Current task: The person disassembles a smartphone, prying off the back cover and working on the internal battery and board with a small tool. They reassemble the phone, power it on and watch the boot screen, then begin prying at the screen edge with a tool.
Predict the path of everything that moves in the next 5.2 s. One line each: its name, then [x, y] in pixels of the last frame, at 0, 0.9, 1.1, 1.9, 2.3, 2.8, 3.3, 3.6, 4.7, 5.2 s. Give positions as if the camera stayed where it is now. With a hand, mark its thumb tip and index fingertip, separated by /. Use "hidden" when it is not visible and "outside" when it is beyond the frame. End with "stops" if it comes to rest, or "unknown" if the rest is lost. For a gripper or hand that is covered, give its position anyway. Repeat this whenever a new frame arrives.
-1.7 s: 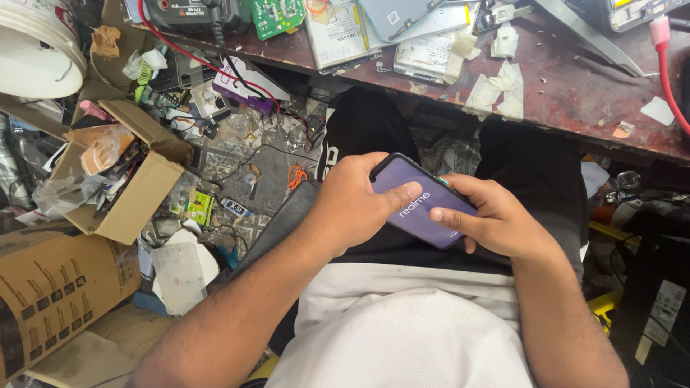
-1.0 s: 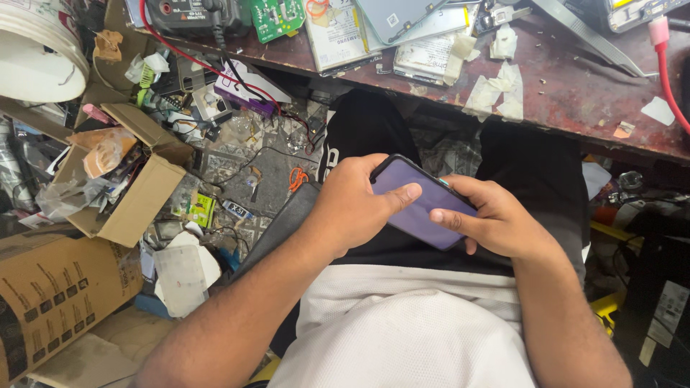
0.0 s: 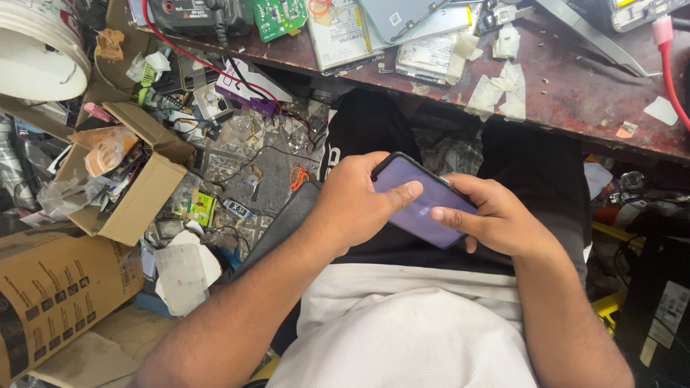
black realme smartphone: [425, 202] [424, 202] [424, 201] [425, 202] [426, 201] [426, 201] [425, 201] [425, 203] [436, 169] [453, 145]
left hand: [419, 187]/[410, 182] [419, 187]/[411, 182] [419, 187]/[411, 182] [420, 189]/[414, 183] [421, 189]/[415, 183] [421, 188]/[417, 180] [421, 186]/[410, 180] [418, 186]/[397, 185] [383, 126]/[406, 132] [441, 221]/[417, 132]
right hand: [433, 215]/[425, 199] [435, 215]/[427, 200] [435, 216]/[427, 199] [437, 217]/[428, 200] [437, 216]/[428, 199] [438, 216]/[429, 201] [437, 215]/[429, 198] [435, 216]/[429, 200] [455, 194]/[447, 157] [467, 217]/[460, 140]

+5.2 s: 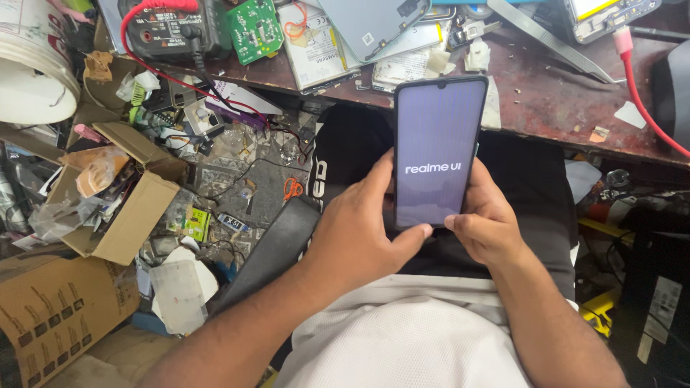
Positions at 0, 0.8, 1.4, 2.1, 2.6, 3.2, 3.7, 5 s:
black realme smartphone: [436, 154] [432, 157] [430, 157] [428, 157] [428, 158] [404, 188] [402, 186] [436, 152]
left hand: [426, 230]/[399, 144] [430, 239]/[396, 155] [428, 239]/[389, 154] [429, 235]/[394, 153] [433, 235]/[397, 150] [380, 162]/[362, 150] [348, 143]/[357, 138] [416, 231]/[394, 155]
right hand: [454, 224]/[443, 149] [447, 222]/[444, 149] [443, 222]/[441, 148] [441, 221]/[440, 148] [442, 222]/[439, 149] [427, 230]/[421, 183] [425, 229]/[419, 176] [444, 223]/[447, 142]

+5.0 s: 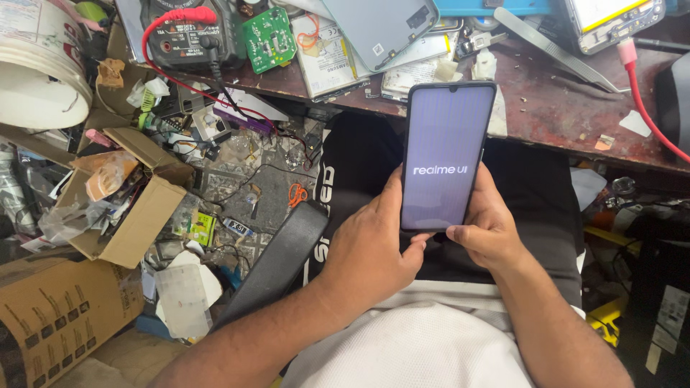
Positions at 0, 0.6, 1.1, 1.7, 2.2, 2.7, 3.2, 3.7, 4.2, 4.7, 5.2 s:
right hand: [450, 229]/[453, 149] [451, 230]/[453, 147] [465, 238]/[454, 149] [473, 246]/[457, 151] [456, 238]/[459, 153] [459, 239]/[460, 153] [438, 236]/[455, 157] [436, 234]/[450, 154] [439, 234]/[454, 151] stops

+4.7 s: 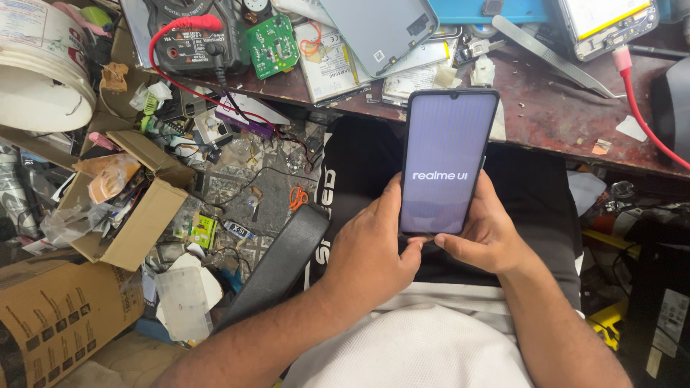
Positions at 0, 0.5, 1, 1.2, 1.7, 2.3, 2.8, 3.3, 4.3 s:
black realme smartphone: [443, 165] [442, 165] [443, 164] [444, 165] [443, 164] [433, 171] [430, 241] [448, 266] [449, 273]
left hand: [421, 241]/[404, 169] [421, 241]/[404, 170] [422, 241]/[403, 170] [422, 243]/[403, 170] [423, 241]/[404, 170] [430, 244]/[386, 147] [430, 312]/[458, 230] [440, 352]/[469, 291] [435, 340]/[464, 278]
right hand: [440, 238]/[453, 156] [442, 239]/[455, 157] [442, 239]/[455, 156] [442, 239]/[455, 158] [442, 239]/[453, 157] [432, 229]/[442, 166] [447, 334]/[456, 264] [503, 304]/[526, 269] [486, 307]/[504, 266]

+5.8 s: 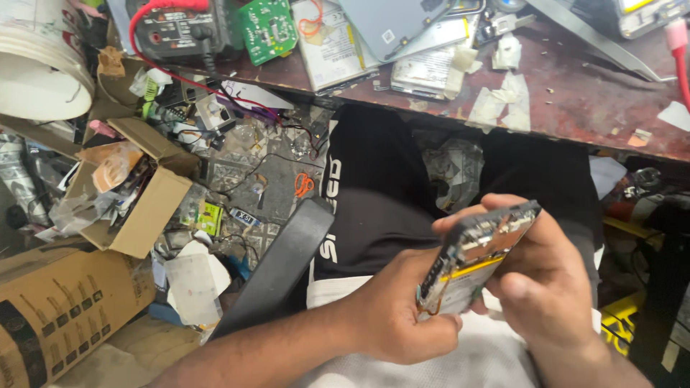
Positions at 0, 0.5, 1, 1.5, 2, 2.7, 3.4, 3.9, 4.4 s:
black realme smartphone: [472, 261] [474, 251] [496, 258] [527, 262] [529, 280] [467, 199] [446, 170] [452, 201] [439, 213]
left hand: [448, 320]/[488, 279] [456, 308]/[470, 200] [465, 303]/[474, 198] [458, 322]/[472, 176] [472, 348]/[482, 222] [473, 274]/[424, 165] [415, 175]/[390, 132] [413, 226]/[427, 216] [428, 229]/[408, 207]
right hand: [517, 281]/[490, 197] [523, 195]/[484, 168] [529, 213]/[511, 199] [664, 204]/[543, 200] [624, 225]/[525, 226] [533, 187]/[510, 151] [460, 215]/[452, 182] [503, 198]/[494, 189] [489, 208]/[479, 197]

